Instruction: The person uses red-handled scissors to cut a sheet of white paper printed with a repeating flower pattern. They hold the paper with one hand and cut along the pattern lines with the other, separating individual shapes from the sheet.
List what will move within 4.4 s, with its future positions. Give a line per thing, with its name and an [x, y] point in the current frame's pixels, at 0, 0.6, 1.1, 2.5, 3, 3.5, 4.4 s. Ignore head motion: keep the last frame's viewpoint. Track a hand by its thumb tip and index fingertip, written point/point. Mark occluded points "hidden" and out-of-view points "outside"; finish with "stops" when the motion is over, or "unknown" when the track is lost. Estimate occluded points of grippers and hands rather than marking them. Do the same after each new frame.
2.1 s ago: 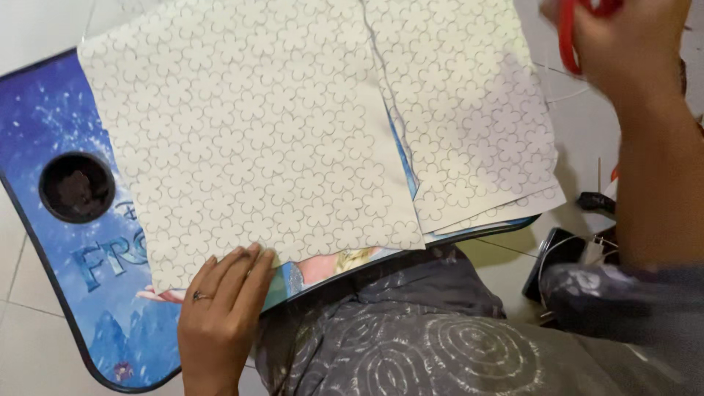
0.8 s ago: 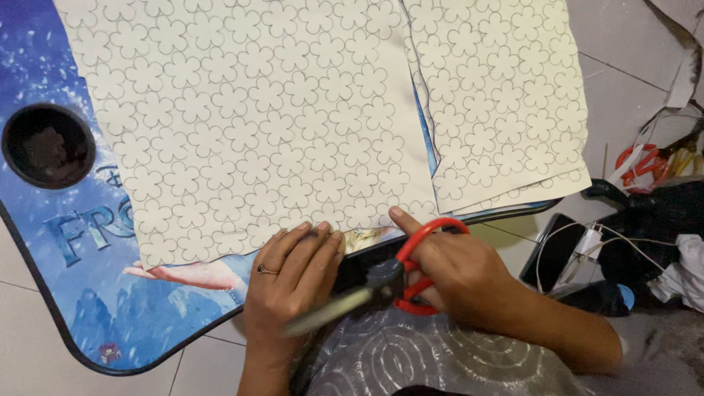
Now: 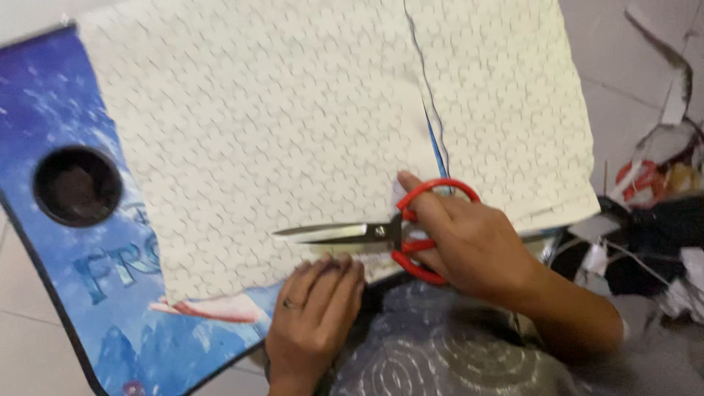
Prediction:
red-handled scissors: [391, 232] [377, 199] [370, 212] [459, 254] [478, 277] [432, 273] [417, 283]
large flower-patterned paper sheet: [269, 137] [266, 121] [260, 136] [141, 242] [142, 263] [164, 265] [170, 264]
left hand: [357, 278]/[355, 262] [346, 278]/[350, 245] [334, 280]/[330, 255] [290, 268]/[276, 246] [316, 288]/[309, 271] [350, 300]/[341, 283] [360, 292]/[348, 321]
right hand: [408, 250]/[400, 173] [395, 221]/[403, 176] [387, 229]/[379, 159] [471, 302]/[475, 285] [499, 312]/[471, 269] [442, 305]/[464, 288] [428, 317]/[428, 307]

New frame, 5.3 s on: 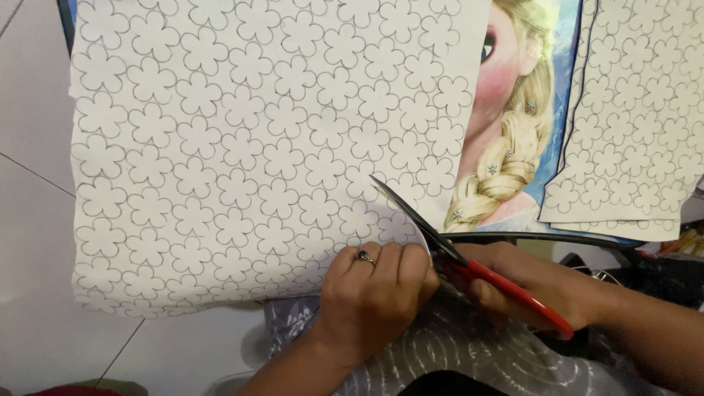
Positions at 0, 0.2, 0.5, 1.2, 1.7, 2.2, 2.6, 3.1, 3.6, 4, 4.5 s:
red-handled scissors: [460, 260] [459, 260] [462, 257] [474, 237] [480, 221] [477, 232] [458, 263] [436, 256] [435, 257] [459, 239] [473, 219]
large flower-patterned paper sheet: [267, 137] [268, 138] [267, 138] [272, 139] [272, 142] [270, 141] [266, 133] [278, 126] [279, 121] [284, 120] [293, 123]
left hand: [425, 258]/[404, 272] [423, 256]/[403, 273] [423, 257]/[402, 275] [426, 265]/[407, 269] [426, 269]/[405, 273] [414, 273]/[396, 275] [411, 276]/[386, 284] [414, 294]/[393, 290] [413, 292]/[393, 292] [408, 295]/[390, 298] [406, 298]/[378, 305]
right hand: [470, 289]/[458, 292] [474, 287]/[464, 294] [470, 284]/[473, 296] [484, 268]/[506, 271] [488, 258]/[510, 245] [485, 271]/[521, 265] [461, 294]/[478, 302] [445, 287]/[424, 280] [441, 284]/[443, 298] [466, 272]/[489, 269] [492, 260]/[542, 257]

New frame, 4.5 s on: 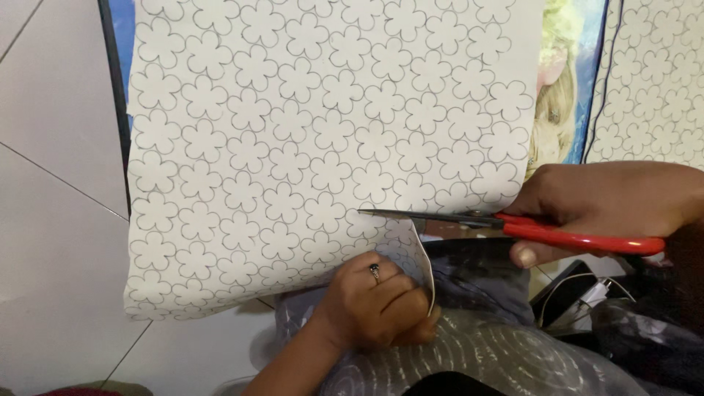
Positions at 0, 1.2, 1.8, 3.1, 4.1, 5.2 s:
red-handled scissors: [495, 223] [439, 262] [444, 244] [436, 228] [408, 253] [413, 214]
large flower-patterned paper sheet: [324, 132] [320, 119] [322, 115] [324, 107] [319, 105] [323, 95]
left hand: [435, 301]/[409, 308] [425, 317]/[406, 312] [419, 327]/[405, 310] [418, 334]/[405, 312] [411, 329]/[393, 318] [408, 337]/[398, 319]
right hand: [515, 263]/[563, 260] [446, 287]/[455, 302] [452, 274]/[463, 280] [449, 261]/[472, 264] [410, 285]/[416, 288] [420, 253]/[448, 248]

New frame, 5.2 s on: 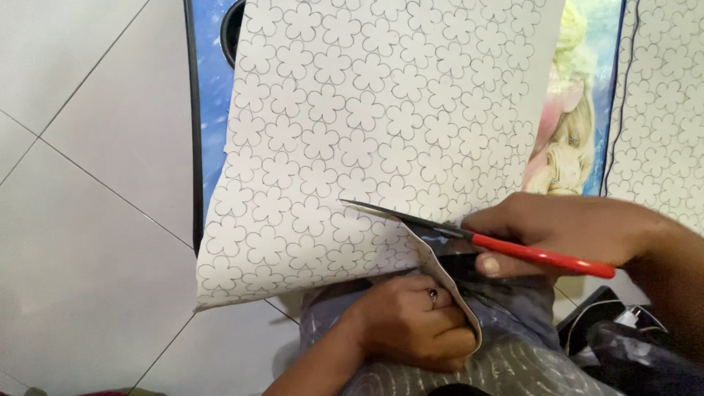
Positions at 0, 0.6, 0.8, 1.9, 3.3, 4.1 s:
red-handled scissors: [464, 234] [469, 225] [465, 229] [446, 256] [518, 316] [495, 221]
large flower-patterned paper sheet: [380, 126] [385, 126] [384, 126] [380, 132] [400, 103] [410, 74]
left hand: [467, 353]/[456, 335] [466, 349]/[444, 329] [422, 270]/[445, 252] [488, 372]/[441, 303] [250, 371]/[229, 339] [358, 267]/[343, 203]
right hand: [479, 271]/[496, 267] [480, 262]/[498, 257] [470, 263]/[493, 267] [469, 301]/[471, 292] [530, 346]/[527, 296] [513, 220]/[537, 211]

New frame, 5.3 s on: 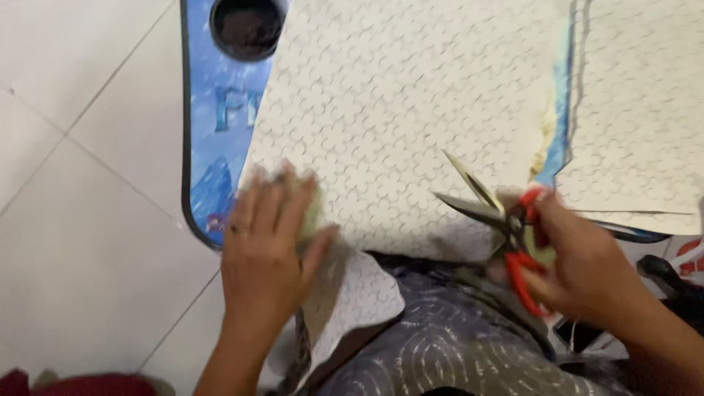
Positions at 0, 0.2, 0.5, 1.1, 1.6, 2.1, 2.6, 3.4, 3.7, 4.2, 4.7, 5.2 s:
red-handled scissors: [515, 228] [477, 182] [481, 128] [561, 199] [513, 302] [440, 243] [430, 228] [428, 239] [423, 236] [418, 220] [427, 217] [442, 204]
large flower-patterned paper sheet: [401, 126] [408, 100] [404, 90] [409, 96] [399, 115] [406, 122] [412, 122] [409, 119] [399, 103] [403, 103] [402, 96] [403, 86]
left hand: [332, 231]/[306, 179] [343, 191]/[305, 126] [358, 118]/[331, 54] [455, 211]/[424, 172] [358, 358]/[338, 338] [286, 374]/[288, 366] [248, 337]/[240, 354] [239, 312]/[216, 294] [386, 229]/[353, 189] [400, 251]/[375, 262] [398, 257]/[368, 270] [394, 261]/[361, 273]
right hand: [494, 258]/[510, 192] [462, 222]/[502, 158] [468, 164]/[509, 108] [535, 242]/[538, 203] [543, 340]/[512, 306] [459, 261]/[442, 280] [442, 249]/[438, 269] [441, 262]/[456, 276] [435, 260]/[446, 274] [436, 233]/[428, 266] [448, 227]/[452, 262] [471, 221]/[492, 236]

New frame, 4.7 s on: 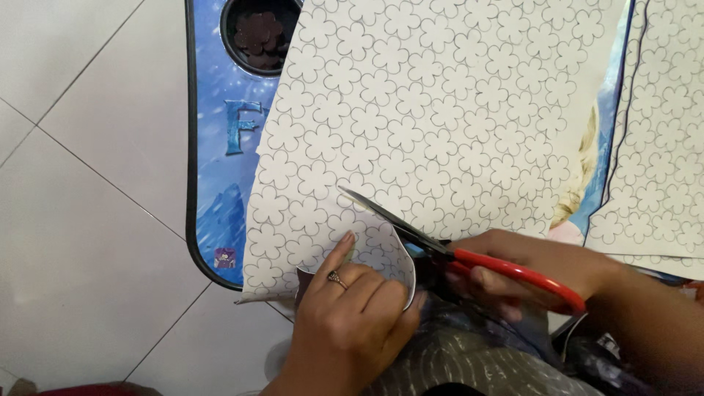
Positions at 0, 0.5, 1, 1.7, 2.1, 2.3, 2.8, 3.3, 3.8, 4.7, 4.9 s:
red-handled scissors: [447, 253] [460, 235] [460, 234] [423, 263] [419, 271] [417, 265] [424, 255] [434, 234] [424, 249] [397, 269] [394, 261]
large flower-patterned paper sheet: [429, 121] [432, 110] [430, 110] [426, 127] [426, 132] [428, 131] [433, 119] [433, 111] [435, 108] [433, 121] [437, 120]
left hand: [415, 298]/[384, 315] [411, 303]/[376, 318] [410, 305]/[374, 316] [408, 337]/[371, 346] [405, 340]/[370, 345] [405, 344]/[370, 347] [412, 351]/[371, 357] [410, 357]/[371, 360] [412, 368]/[373, 376] [410, 365]/[370, 378] [411, 369]/[374, 383]
right hand: [475, 274]/[468, 298] [496, 263]/[510, 270] [489, 264]/[505, 266] [444, 293]/[426, 305] [433, 300]/[434, 311] [434, 298]/[426, 311] [439, 283]/[433, 295] [448, 277]/[470, 269] [436, 279]/[450, 286] [405, 306]/[398, 300] [417, 300]/[394, 293]

